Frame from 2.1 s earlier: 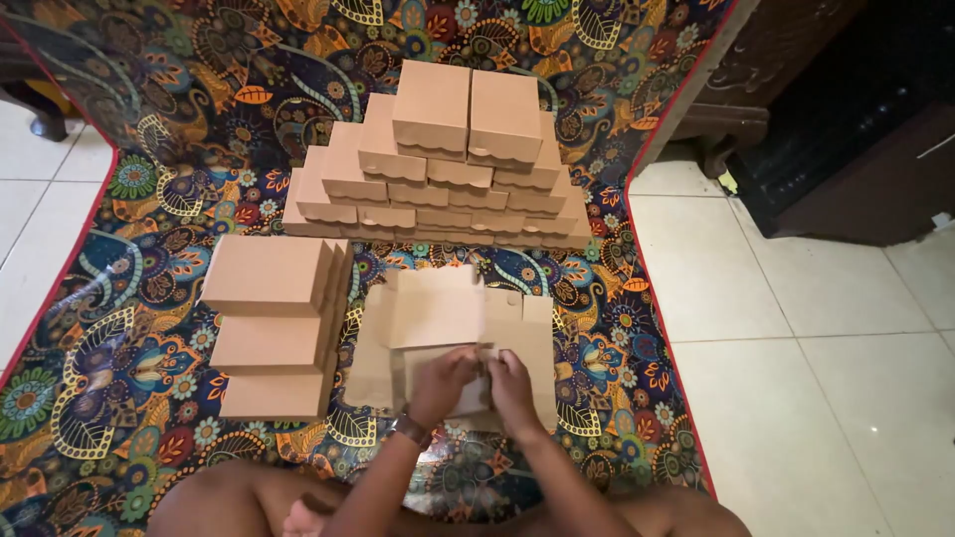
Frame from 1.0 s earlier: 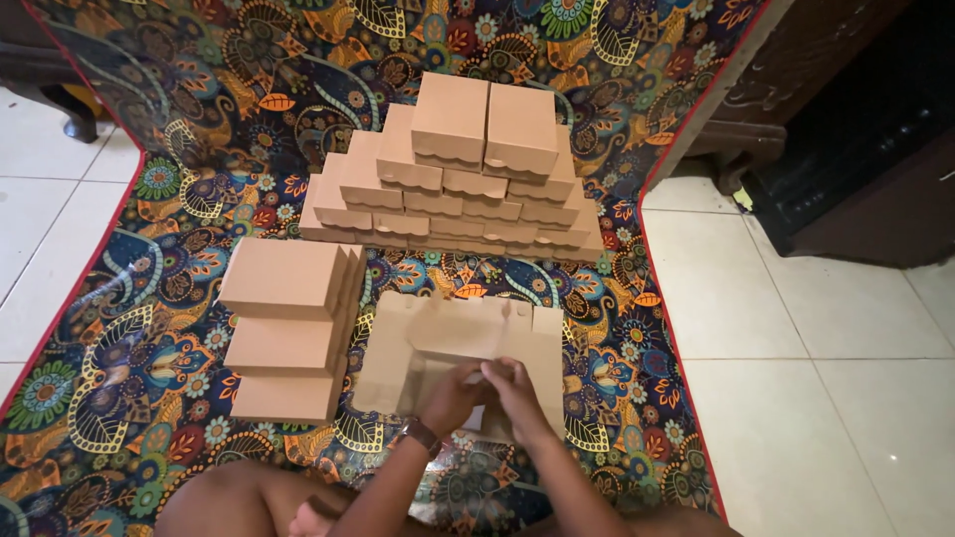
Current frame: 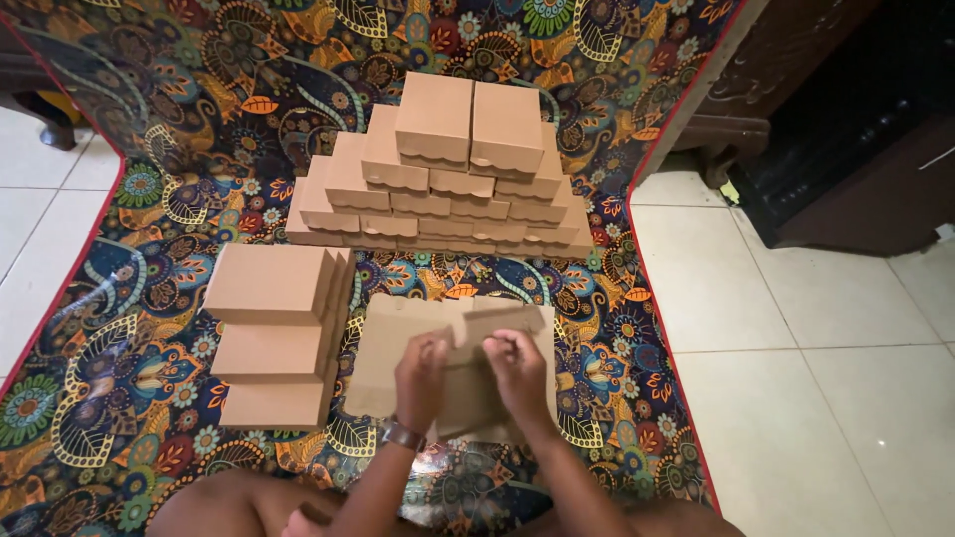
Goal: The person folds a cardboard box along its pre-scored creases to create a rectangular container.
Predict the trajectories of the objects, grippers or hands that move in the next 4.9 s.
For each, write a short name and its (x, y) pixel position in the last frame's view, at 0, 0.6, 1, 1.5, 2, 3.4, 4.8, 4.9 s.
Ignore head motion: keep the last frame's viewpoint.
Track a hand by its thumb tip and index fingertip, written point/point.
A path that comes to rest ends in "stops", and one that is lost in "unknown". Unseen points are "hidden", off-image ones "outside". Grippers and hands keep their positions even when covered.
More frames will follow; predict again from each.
brown cardboard box with scalloped lid: (472, 367) (475, 360) (476, 357) (477, 353) (480, 360) (447, 351) (445, 358) (447, 361)
left hand: (442, 343)/(440, 339) (458, 348)/(460, 344) (460, 349)/(467, 350) (461, 350)/(465, 342) (470, 357)/(470, 355) (469, 354)/(467, 349) (479, 376)/(482, 348) (473, 366)/(472, 346)
right hand: (485, 339)/(491, 336) (471, 356)/(467, 357) (469, 357)/(467, 357) (476, 354)/(470, 360) (475, 355)/(468, 357) (476, 348)/(478, 356) (474, 354)/(486, 331) (475, 372)/(489, 336)

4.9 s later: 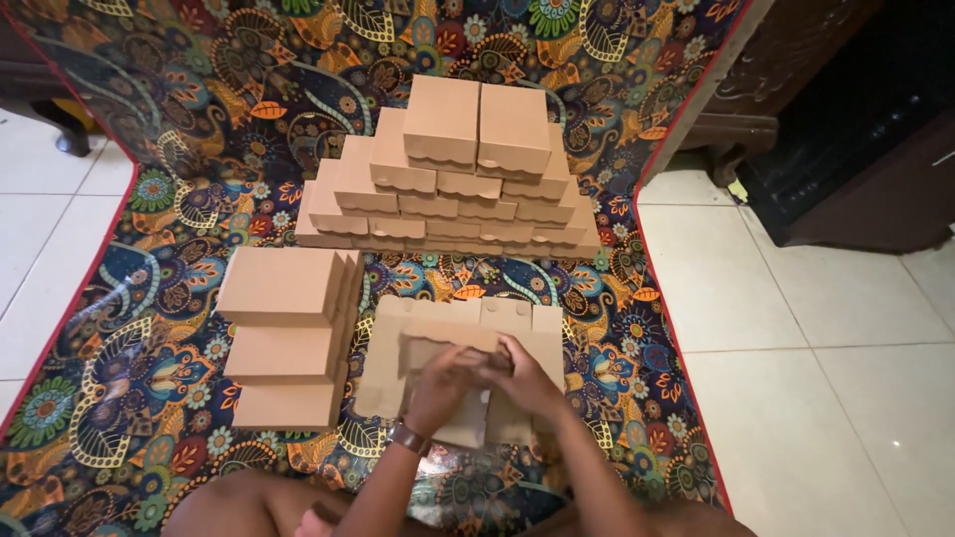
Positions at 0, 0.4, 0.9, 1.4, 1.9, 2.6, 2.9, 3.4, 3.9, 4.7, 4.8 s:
brown cardboard box with scalloped lid: (451, 362) (461, 368) (464, 349) (458, 350) (457, 348) (447, 335) (443, 328) (510, 99) (492, 71) (486, 79) (486, 77)
left hand: (477, 367)/(476, 347) (417, 339)/(402, 313) (417, 347)/(424, 322) (407, 357)/(424, 338) (409, 377)/(419, 347) (425, 339)/(399, 316) (410, 325)/(383, 299) (443, 324)/(443, 331) (448, 320)/(441, 295) stops
right hand: (478, 373)/(492, 337) (513, 345)/(513, 321) (507, 356)/(495, 324) (504, 372)/(497, 358) (495, 369)/(492, 363) (483, 365)/(479, 344) (483, 358)/(476, 340) (536, 144)/(536, 126) (509, 104)/(512, 77) (505, 107)/(505, 80) (505, 108)/(504, 80)

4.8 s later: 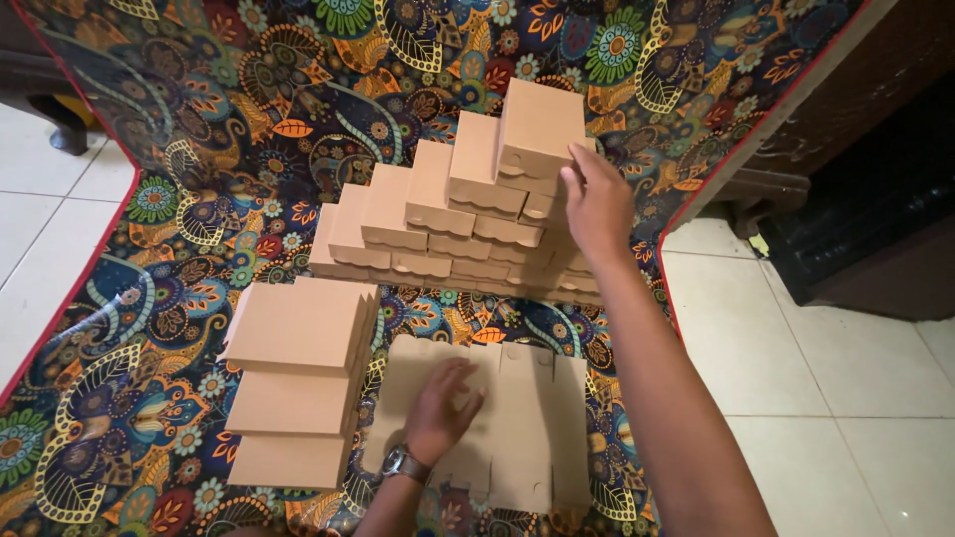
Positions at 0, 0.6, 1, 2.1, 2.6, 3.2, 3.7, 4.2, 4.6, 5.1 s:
flat die-cut cardboard box blank: (480, 421) (480, 421) (480, 421) (478, 431) (477, 428) (494, 391) (591, 386) (498, 417) stops
left hand: (481, 394)/(476, 366) (455, 474)/(458, 403) (437, 493)/(453, 419) (449, 452)/(448, 450) (444, 489)/(455, 452) (449, 430)/(428, 404) (444, 437)/(440, 419) (443, 468)/(438, 443) (436, 466)/(429, 444) (467, 484)/(470, 466)
right hand: (570, 172)/(573, 143) (504, 457)/(496, 426) (533, 532)/(521, 481) (542, 484)/(543, 485) (529, 492)/(526, 485) (569, 442)/(571, 440) (636, 441)/(628, 448) (507, 503)/(509, 478) (561, 502)/(569, 493) (548, 499)/(551, 461)

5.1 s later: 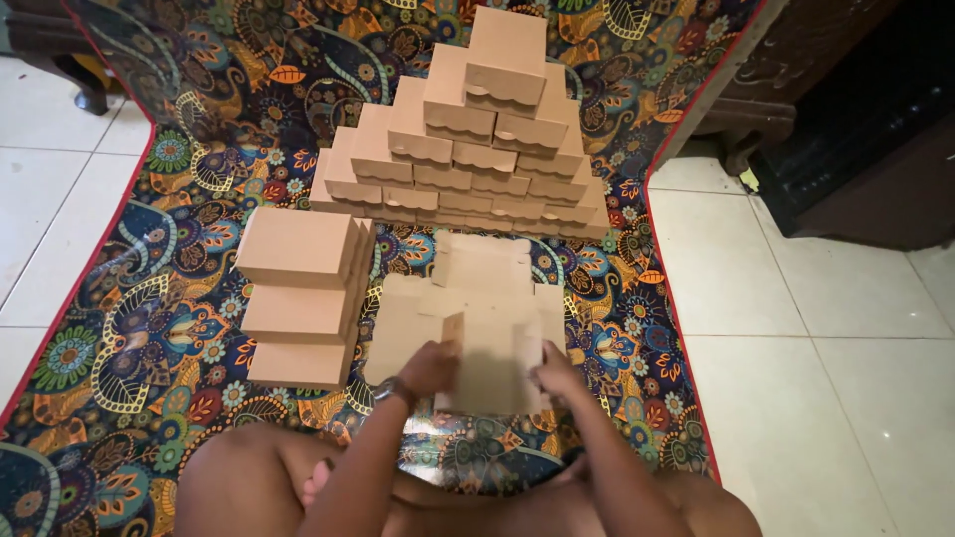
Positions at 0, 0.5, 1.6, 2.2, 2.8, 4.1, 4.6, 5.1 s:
flat die-cut cardboard box blank: (483, 321) (481, 319) (482, 317) (482, 319) (483, 319) (480, 352) (478, 355) (481, 360)
left hand: (458, 370)/(461, 358) (451, 383)/(468, 355) (492, 394)/(487, 354) (464, 363)/(472, 329) (452, 368)/(452, 334) (438, 345)/(414, 338) (475, 365)/(451, 362) (459, 351)/(451, 356)
right hand: (527, 378)/(531, 351) (494, 385)/(496, 361) (510, 407)/(513, 409) (487, 396)/(485, 370) (465, 405)/(476, 364) (535, 363)/(540, 348) (496, 366)/(494, 354) (520, 359)/(509, 354)

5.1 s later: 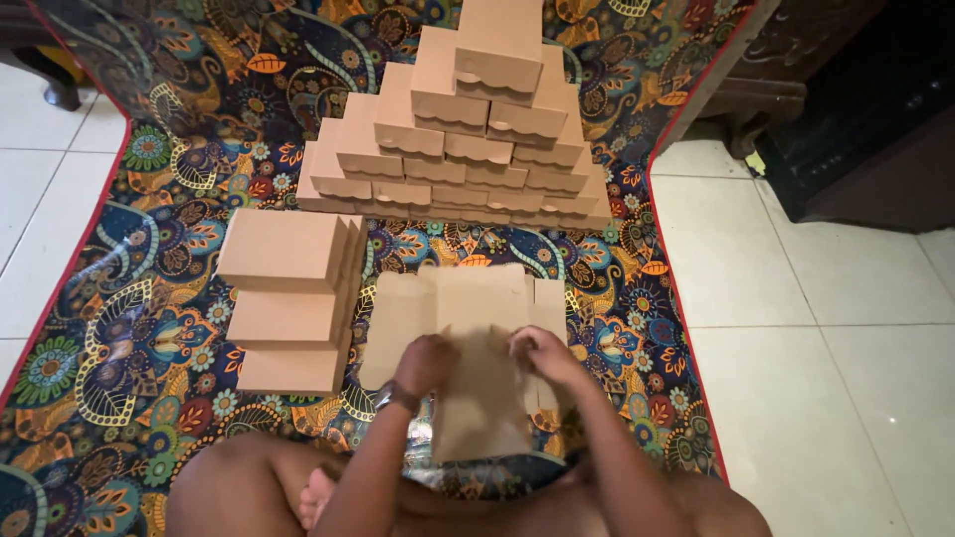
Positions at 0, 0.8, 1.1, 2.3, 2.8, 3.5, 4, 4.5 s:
flat die-cut cardboard box blank: (479, 358) (470, 382) (469, 382) (466, 380) (472, 338) (468, 346) stops
left hand: (457, 349)/(449, 354) (438, 338)/(444, 335) (442, 338)/(440, 337) (442, 334)/(437, 307) (442, 312)/(407, 276) (450, 396)/(453, 395) (400, 434)/(401, 423) (406, 413)/(429, 391)
right hand: (519, 357)/(508, 352) (504, 346)/(493, 336) (500, 349)/(490, 337) (491, 355)/(489, 313) (526, 313)/(527, 276) (448, 419)/(459, 445) (471, 434)/(480, 438) (471, 444)/(479, 427)

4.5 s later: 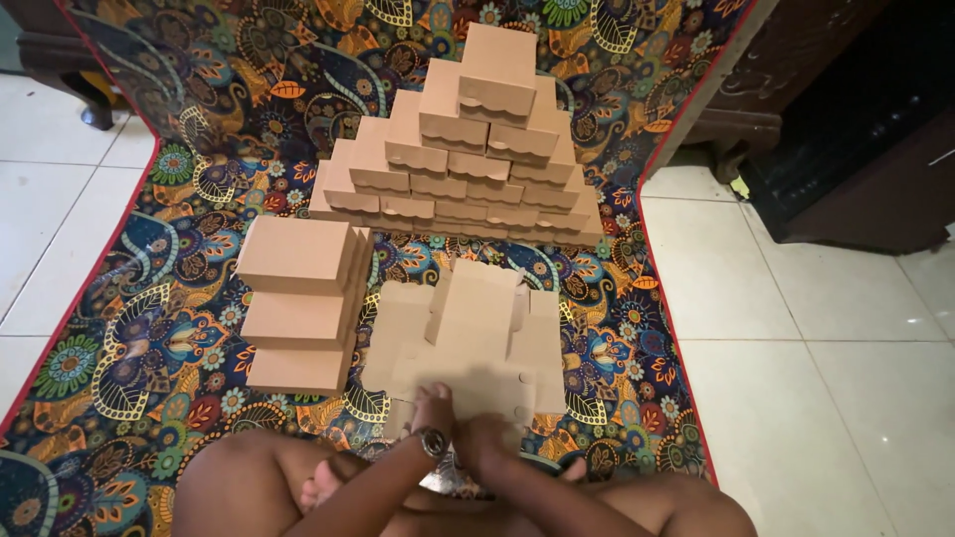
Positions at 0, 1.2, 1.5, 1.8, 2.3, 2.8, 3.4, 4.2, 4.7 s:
flat die-cut cardboard box blank: (472, 355) (471, 342) (472, 336) (472, 335) (470, 334) (471, 338) (475, 341) (473, 378) (474, 378)
left hand: (409, 415)/(432, 396) (455, 404)/(432, 403) (435, 397)/(444, 372) (440, 415)/(445, 370) (466, 400)/(452, 367) (453, 387)/(444, 383) (453, 382)/(452, 335) (455, 365)/(448, 344) (443, 335)/(414, 300)
right hand: (472, 447)/(480, 432) (464, 408)/(467, 419) (484, 391)/(477, 373) (483, 393)/(475, 372) (487, 398)/(489, 386) (509, 382)/(502, 374) (490, 385)/(495, 332) (513, 342)/(531, 333) (521, 332)/(516, 314)

